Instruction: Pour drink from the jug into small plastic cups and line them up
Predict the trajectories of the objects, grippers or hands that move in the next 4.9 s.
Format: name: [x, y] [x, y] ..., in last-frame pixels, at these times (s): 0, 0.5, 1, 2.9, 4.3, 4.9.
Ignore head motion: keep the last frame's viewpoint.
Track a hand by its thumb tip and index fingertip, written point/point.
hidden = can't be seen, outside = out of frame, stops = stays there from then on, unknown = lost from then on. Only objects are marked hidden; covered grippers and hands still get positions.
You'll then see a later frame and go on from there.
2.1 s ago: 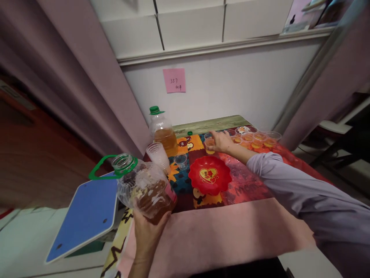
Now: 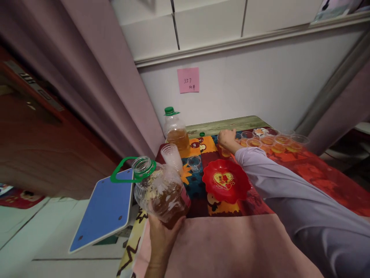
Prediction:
open clear jug with green handle: [161, 192] [162, 192] [162, 190] [189, 187] [195, 183] [196, 183]
small clear plastic cup: [195, 164] [195, 164] [214, 161] [235, 172] stops
left hand: [181, 213]/[152, 195] [181, 213]/[152, 196] [183, 214]/[151, 196] [191, 208]/[170, 179] [196, 200]/[183, 170] [195, 198]/[182, 169]
right hand: [218, 139]/[220, 139] [199, 145]/[205, 140] [210, 165]/[208, 150] [193, 212]/[184, 192] [199, 200]/[189, 191] [202, 198]/[189, 189]

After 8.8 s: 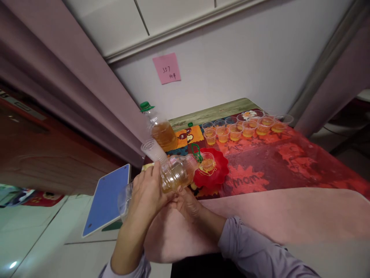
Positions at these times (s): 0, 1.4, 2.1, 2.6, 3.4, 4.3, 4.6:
open clear jug with green handle: [175, 174] [144, 181] [141, 181] [140, 182] [144, 182] stops
small clear plastic cup: [208, 162] [204, 164] [237, 138] [295, 131] [294, 134] stops
left hand: [173, 189]/[161, 164] [157, 192]/[137, 184] [156, 194]/[135, 184] [155, 192]/[134, 183] [154, 197]/[137, 185] [154, 202]/[137, 184] unknown
right hand: [177, 187]/[168, 181] [197, 165]/[200, 155] [229, 143]/[236, 135] [288, 132]/[303, 127] [269, 116]/[279, 108] [152, 152]/[156, 152] [155, 150]/[154, 147]

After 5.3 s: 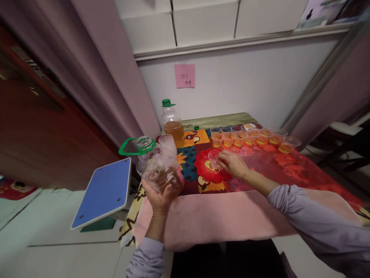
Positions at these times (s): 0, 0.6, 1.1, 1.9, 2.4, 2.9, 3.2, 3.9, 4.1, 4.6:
open clear jug with green handle: [160, 169] [159, 169] [172, 162] [186, 163] [189, 162] stops
left hand: [171, 183]/[149, 172] [171, 178]/[148, 170] [177, 180]/[158, 163] [181, 179]/[171, 158] [182, 174]/[173, 159] [180, 174]/[173, 159] [181, 173]/[175, 161] stops
right hand: [218, 162]/[217, 162] [190, 175]/[189, 167] [178, 184]/[177, 172] [184, 180]/[176, 171] [186, 178]/[178, 171] [187, 178]/[178, 171] [187, 177]/[178, 170] stops

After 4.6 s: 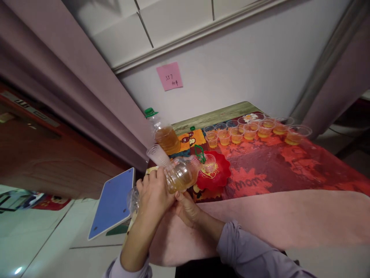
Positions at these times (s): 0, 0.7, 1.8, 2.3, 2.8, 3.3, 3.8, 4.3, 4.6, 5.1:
open clear jug with green handle: [180, 175] [180, 175] [179, 175] [178, 175] [178, 175] [178, 176] [178, 175] [148, 183] [149, 182] [155, 178]
left hand: [170, 187]/[164, 176] [171, 188]/[164, 175] [170, 187]/[164, 174] [171, 189]/[164, 176] [170, 189]/[163, 176] [170, 189]/[163, 176] [173, 187]/[163, 173] [161, 190]/[146, 183] [164, 192]/[147, 183] [166, 192]/[151, 183]
right hand: [174, 193]/[167, 183] [174, 192]/[168, 182] [175, 194]/[167, 183] [174, 194]/[167, 183] [174, 194]/[165, 185] [174, 194]/[165, 185] [172, 194]/[169, 183] [169, 200]/[174, 179] [170, 198]/[171, 186] [205, 168]/[210, 152]

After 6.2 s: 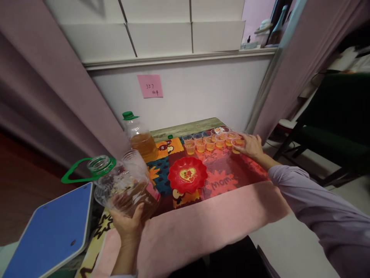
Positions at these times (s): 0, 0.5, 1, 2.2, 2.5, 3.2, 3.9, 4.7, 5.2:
open clear jug with green handle: [125, 190] [125, 190] [129, 190] [135, 189] [135, 190] [135, 189] [133, 191] [130, 189] [127, 191]
small clear plastic cup: hidden hidden hidden hidden hidden [148, 154] [154, 131] [189, 171] [189, 171]
left hand: [143, 200]/[119, 195] [142, 201]/[118, 196] [143, 202]/[123, 198] [146, 208]/[122, 197] [144, 207]/[122, 197] [144, 207]/[123, 198] [144, 206]/[123, 198] [145, 202]/[119, 195] [143, 198]/[120, 194]
right hand: [234, 146]/[238, 135] [235, 145]/[238, 136] [226, 143]/[227, 134] [141, 160]/[140, 163] [140, 159]/[141, 161] [146, 155]/[148, 157] [156, 139]/[157, 139] [191, 169]/[196, 157] [146, 204]/[151, 183]

